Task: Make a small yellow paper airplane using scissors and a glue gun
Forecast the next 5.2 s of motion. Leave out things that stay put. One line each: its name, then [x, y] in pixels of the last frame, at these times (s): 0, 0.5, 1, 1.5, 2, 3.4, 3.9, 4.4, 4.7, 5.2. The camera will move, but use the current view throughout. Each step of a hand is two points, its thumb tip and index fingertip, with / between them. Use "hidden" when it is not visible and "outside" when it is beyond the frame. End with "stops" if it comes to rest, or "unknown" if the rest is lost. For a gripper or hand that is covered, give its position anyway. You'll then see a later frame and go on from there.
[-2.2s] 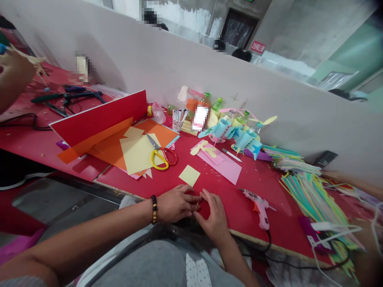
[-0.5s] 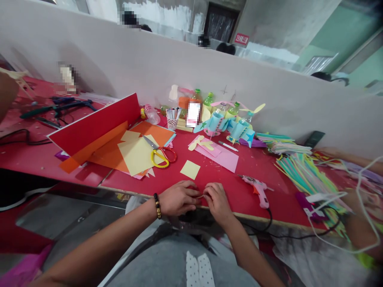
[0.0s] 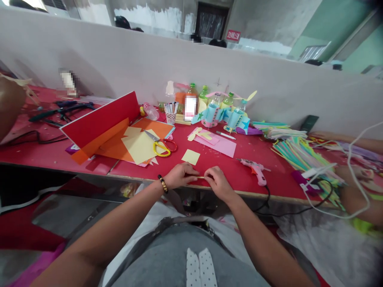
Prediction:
thin rolled yellow paper tube: [200, 177] [200, 175] [199, 175] [199, 175] [200, 175] [200, 174] [200, 175] [203, 142] [211, 138] [212, 139]
left hand: [198, 179]/[201, 176] [198, 175]/[200, 176] [196, 175]/[197, 176] [196, 174]/[193, 176] [198, 175]/[200, 174] [198, 175]/[194, 177] [199, 175]/[193, 176] [201, 143]/[195, 146] [212, 137]/[204, 141] [205, 138]/[198, 140]
right hand: [206, 176]/[205, 178] [203, 175]/[202, 178] [203, 175]/[203, 178] [204, 175]/[203, 177] [204, 176]/[204, 178] [206, 176]/[206, 178] [207, 176]/[206, 178] [213, 172]/[211, 169] [213, 173]/[210, 172] [214, 172]/[210, 174]

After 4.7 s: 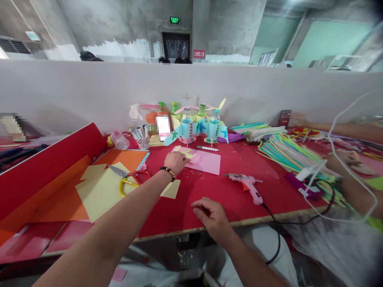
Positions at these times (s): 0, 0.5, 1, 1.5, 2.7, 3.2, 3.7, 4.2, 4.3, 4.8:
small yellow paper square: [170, 188] [170, 188] [171, 187] [191, 186] [192, 191] [192, 191] stops
left hand: [191, 158]/[184, 164] [182, 160]/[176, 164] [171, 186]/[171, 180] [192, 185]/[189, 180] [193, 179]/[194, 178] [193, 179]/[194, 180] [194, 182]/[195, 181] stops
right hand: [195, 210]/[192, 209] [195, 210]/[192, 212] [195, 210]/[192, 211] [194, 177]/[194, 175] [198, 179]/[196, 179] [198, 178]/[196, 182] [196, 181]/[194, 184] stops

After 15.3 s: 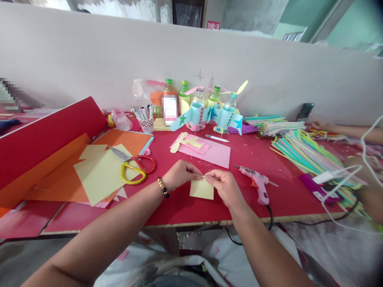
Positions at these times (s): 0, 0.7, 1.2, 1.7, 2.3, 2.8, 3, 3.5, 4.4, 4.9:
left hand: [203, 179]/[204, 176] [203, 180]/[203, 177] [204, 181]/[203, 177] [202, 177]/[203, 176] [201, 180]/[202, 177] [202, 179]/[203, 177] [200, 179]/[201, 177] [200, 180]/[202, 179] [199, 182]/[199, 182] [199, 184]/[198, 181]

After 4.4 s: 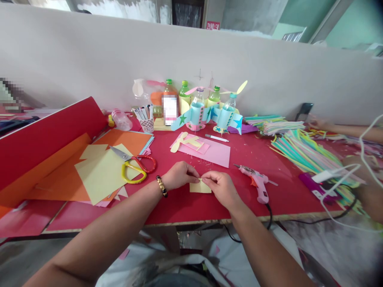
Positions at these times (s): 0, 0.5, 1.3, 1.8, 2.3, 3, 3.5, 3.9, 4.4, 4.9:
small yellow paper square: [200, 187] [199, 187] [199, 186] [198, 186] [197, 186] [198, 185] [199, 185] [199, 184] [200, 184] [197, 206]
left hand: [199, 181]/[199, 181] [200, 183]/[198, 180] [199, 183]/[199, 182] [199, 184]/[198, 183] [199, 186]/[197, 184] [199, 185]/[198, 184] [198, 187]/[198, 186] [198, 187]/[198, 185] [199, 188]/[197, 185] [195, 210]/[193, 202]
right hand: [204, 179]/[200, 181] [203, 179]/[199, 180] [203, 181]/[199, 182] [202, 181]/[199, 182] [201, 182]/[198, 181] [203, 181]/[199, 180] [202, 182]/[200, 180] [202, 183]/[200, 181] [204, 182]/[202, 182] [203, 203]/[200, 204]

